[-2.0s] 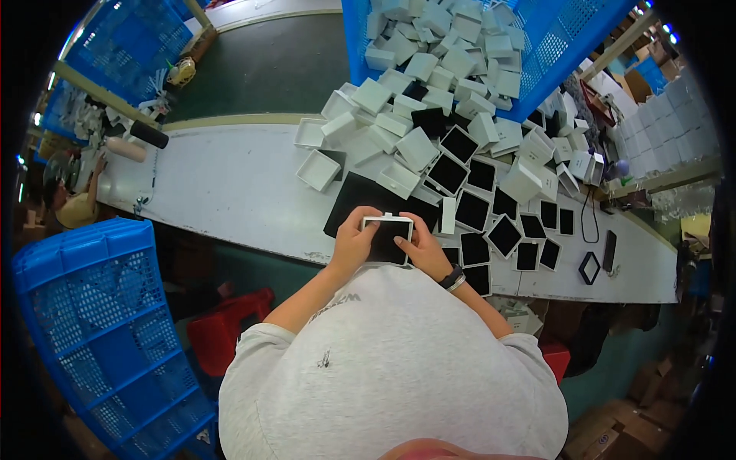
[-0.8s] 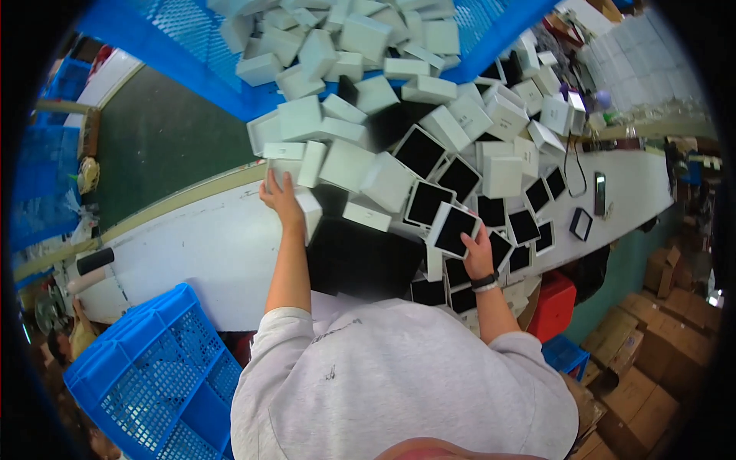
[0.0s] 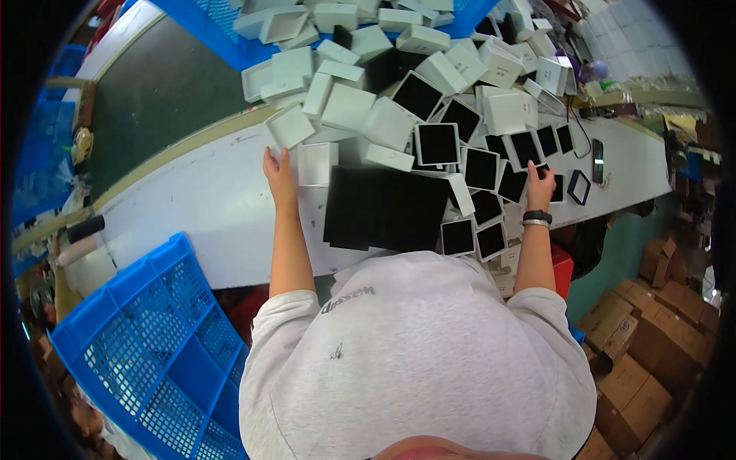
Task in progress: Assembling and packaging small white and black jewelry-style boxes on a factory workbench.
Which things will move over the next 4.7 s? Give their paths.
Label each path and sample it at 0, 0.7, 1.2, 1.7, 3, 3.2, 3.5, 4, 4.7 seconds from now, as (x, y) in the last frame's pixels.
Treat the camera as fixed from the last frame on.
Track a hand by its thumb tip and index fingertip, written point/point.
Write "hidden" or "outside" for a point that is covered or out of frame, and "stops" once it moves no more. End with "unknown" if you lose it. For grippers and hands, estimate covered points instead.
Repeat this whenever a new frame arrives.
white box tray: (317, 163) (317, 163) (317, 163) (317, 163) (385, 272) (390, 274) (416, 249) (339, 261) (339, 261)
white box tray: (389, 123) (389, 123) (389, 123) (389, 123) (432, 224) (432, 237) (430, 238) (428, 239) (414, 246)
black foam pad: hidden hidden hidden hidden hidden hidden hidden (403, 277) (423, 252)
left hand: (282, 152)/(271, 149) (250, 251)/(220, 244) (334, 263)/(318, 258) (327, 237)/(311, 237) (385, 290)/(380, 280) (388, 294)/(383, 284) (407, 272)/(400, 263) (355, 274)/(339, 278) (400, 254)/(389, 242)
right hand: (531, 162)/(544, 162) (403, 230)/(391, 200) (417, 229)/(412, 200) (427, 235)/(431, 205) (452, 251)/(449, 248) (449, 271)/(444, 262) (452, 258)/(447, 238) (408, 278)/(402, 270) (422, 248)/(409, 244)

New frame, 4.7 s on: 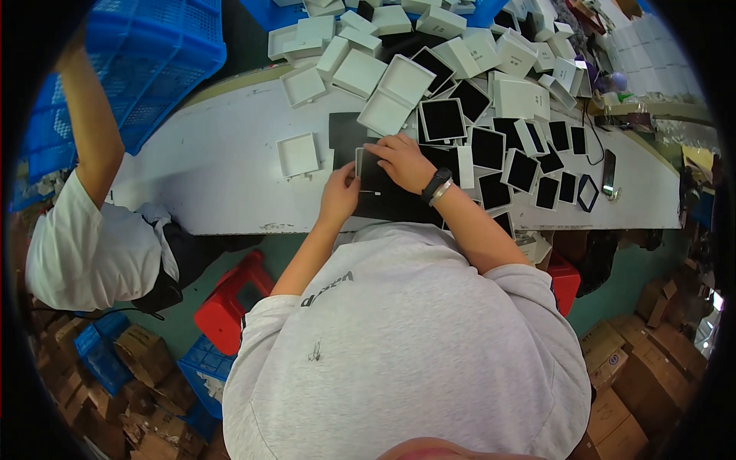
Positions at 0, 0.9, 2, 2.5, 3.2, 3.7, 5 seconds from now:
white box tray: (298, 155) (298, 155) (295, 167) (303, 158) (362, 157) (360, 166) (481, 135)
white box tray: (377, 170) (377, 172) (469, 98) stops
black foam pad: (346, 129) (346, 129) (340, 123) (324, 115) (364, 159) (360, 167) (481, 134)
left hand: (360, 179)/(356, 166) (378, 187)/(363, 163) (278, 162)/(275, 162) (287, 163)/(295, 157) (363, 177)/(352, 155) (362, 189)/(349, 161) (334, 140)/(298, 121)
right hand: (383, 166)/(368, 146) (393, 197)/(393, 180) (339, 118)/(336, 110) (346, 134)/(339, 117) (378, 163)/(381, 134) (376, 191)/(380, 147) (496, 133)/(489, 129)

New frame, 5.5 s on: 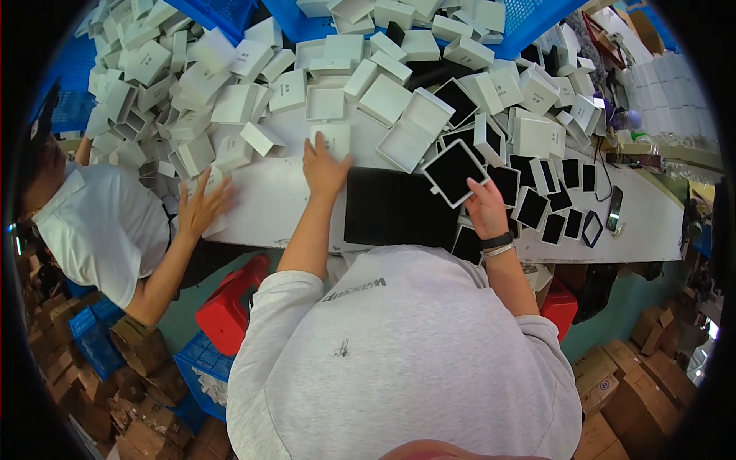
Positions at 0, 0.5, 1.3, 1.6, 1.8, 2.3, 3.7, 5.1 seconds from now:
white box tray: (455, 172) (326, 199) (280, 202) (278, 212) (265, 210) (254, 205) stops
white box tray: (405, 145) (405, 145) (405, 145) (405, 145) (405, 145) (396, 147) (402, 174) (386, 192)
white printed box sleeve: (331, 140) (282, 160) (298, 151) stops
black foam pad: (455, 172) (325, 199) (280, 202) (277, 212) (264, 209) (253, 205) stops
black foam pad: hidden hidden hidden hidden hidden (368, 174) (388, 181) (386, 193)
left hand: (346, 159)/(314, 136) (293, 178)/(279, 163) (286, 226)/(285, 207) (296, 218)/(283, 209) (280, 200)/(263, 198) (367, 184)/(355, 167) (380, 194)/(362, 171) (381, 205)/(366, 174)
right hand: (470, 181)/(468, 172) (338, 206)/(340, 185) (403, 175)/(403, 167) (386, 173)/(384, 161) (400, 180)/(402, 167) (412, 177)/(412, 170) (403, 198)/(414, 187) (399, 202)/(406, 193)

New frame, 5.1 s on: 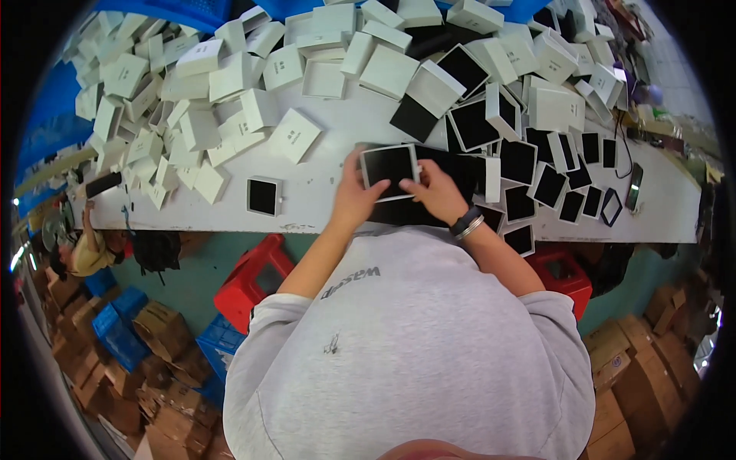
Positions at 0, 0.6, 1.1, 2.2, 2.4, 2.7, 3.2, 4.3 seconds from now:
white box tray: (389, 171) (281, 190) stops
white box tray: (389, 71) (389, 71) (381, 74) (370, 178) (373, 182) (380, 182) (369, 172) (237, 175)
black foam pad: (389, 171) (281, 190) stops
black foam pad: hidden hidden (392, 188) (384, 177) (382, 180) (386, 179) (371, 171) (236, 176)
left hand: (384, 186)/(365, 153) (374, 138)/(357, 116) (401, 94)/(369, 68) (331, 182)/(361, 168) (341, 181)/(374, 170) (354, 190)/(375, 173) (382, 202)/(345, 169) (330, 181)/(316, 164)
right hand: (403, 182)/(410, 170) (389, 179)/(386, 153) (408, 190)/(413, 185) (390, 184)/(390, 160) (387, 179)/(394, 143) (383, 180)/(407, 141) (385, 184)/(395, 160) (525, 232)/(539, 232)

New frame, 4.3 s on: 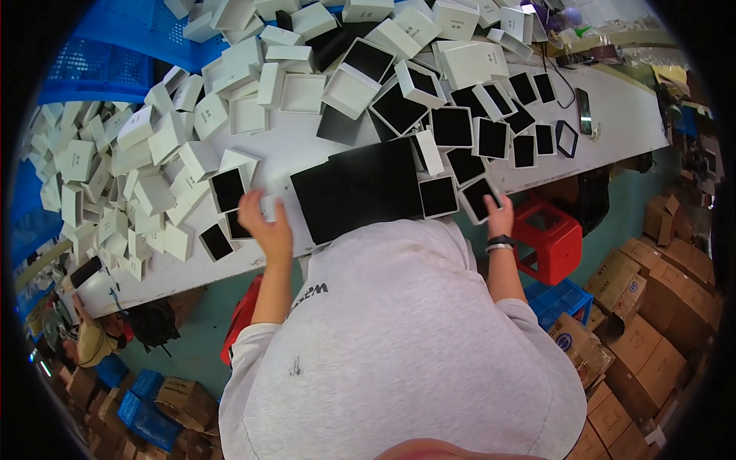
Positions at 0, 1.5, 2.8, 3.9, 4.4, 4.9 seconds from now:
white box tray: (248, 115) (248, 115) (248, 115) (257, 130) (306, 208) (329, 202)
white tray with black insert: (481, 200) (226, 193) stops
white tray with black insert: (451, 127) (317, 178) (274, 229) (209, 241) stops
white tray with black insert: (428, 152) (342, 235) (235, 237) stops
black foam pad: hidden hidden hidden hidden (349, 168) (366, 131)
left hand: (280, 202)/(263, 190) (267, 216)/(298, 188) (254, 229)/(247, 220) (226, 246)/(212, 244) (302, 212)/(301, 202) (319, 203)/(315, 195)
right hand: (489, 197)/(504, 192) (367, 207)/(343, 203) (310, 202)/(304, 178) (283, 151)/(283, 143) (359, 181)/(348, 149) (368, 138)/(371, 128)

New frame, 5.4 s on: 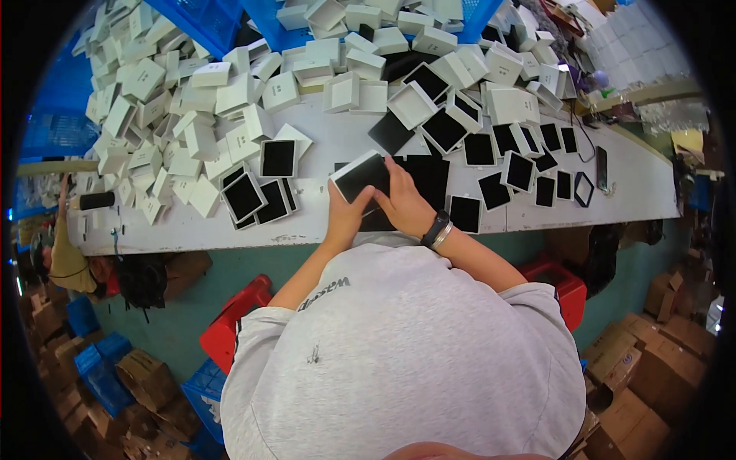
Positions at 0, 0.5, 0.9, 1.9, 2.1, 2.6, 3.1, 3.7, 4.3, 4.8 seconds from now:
white box tray: (361, 178) (370, 199) (318, 133) (302, 113) stops
white box tray: (343, 92) (343, 92) (343, 92) (365, 100) (366, 150) (367, 190) (362, 174) (356, 194) (351, 202) (256, 155)
black foam pad: (363, 181) (371, 201) (318, 133) (302, 111) stops
black foam pad: hidden hidden (389, 174) (422, 148) (393, 157) (369, 184) (365, 171) (357, 197) (352, 202) (256, 157)
left hand: (358, 183)/(347, 170) (371, 215)/(359, 184) (309, 135)/(304, 132) (367, 134)/(363, 124) (378, 192)/(375, 183) (368, 215)/(345, 174) (345, 193)/(334, 163) (347, 186)/(344, 175) (336, 184)/(337, 181) (256, 160)/(232, 140)
right hand: (375, 193)/(388, 157) (382, 191)/(384, 186) (392, 182)/(400, 168) (432, 146)/(431, 139) (409, 151)/(411, 144) (377, 181)/(386, 174) (374, 174)/(380, 163) (368, 191)/(370, 169) (366, 202)/(366, 180) (406, 140)/(424, 116)

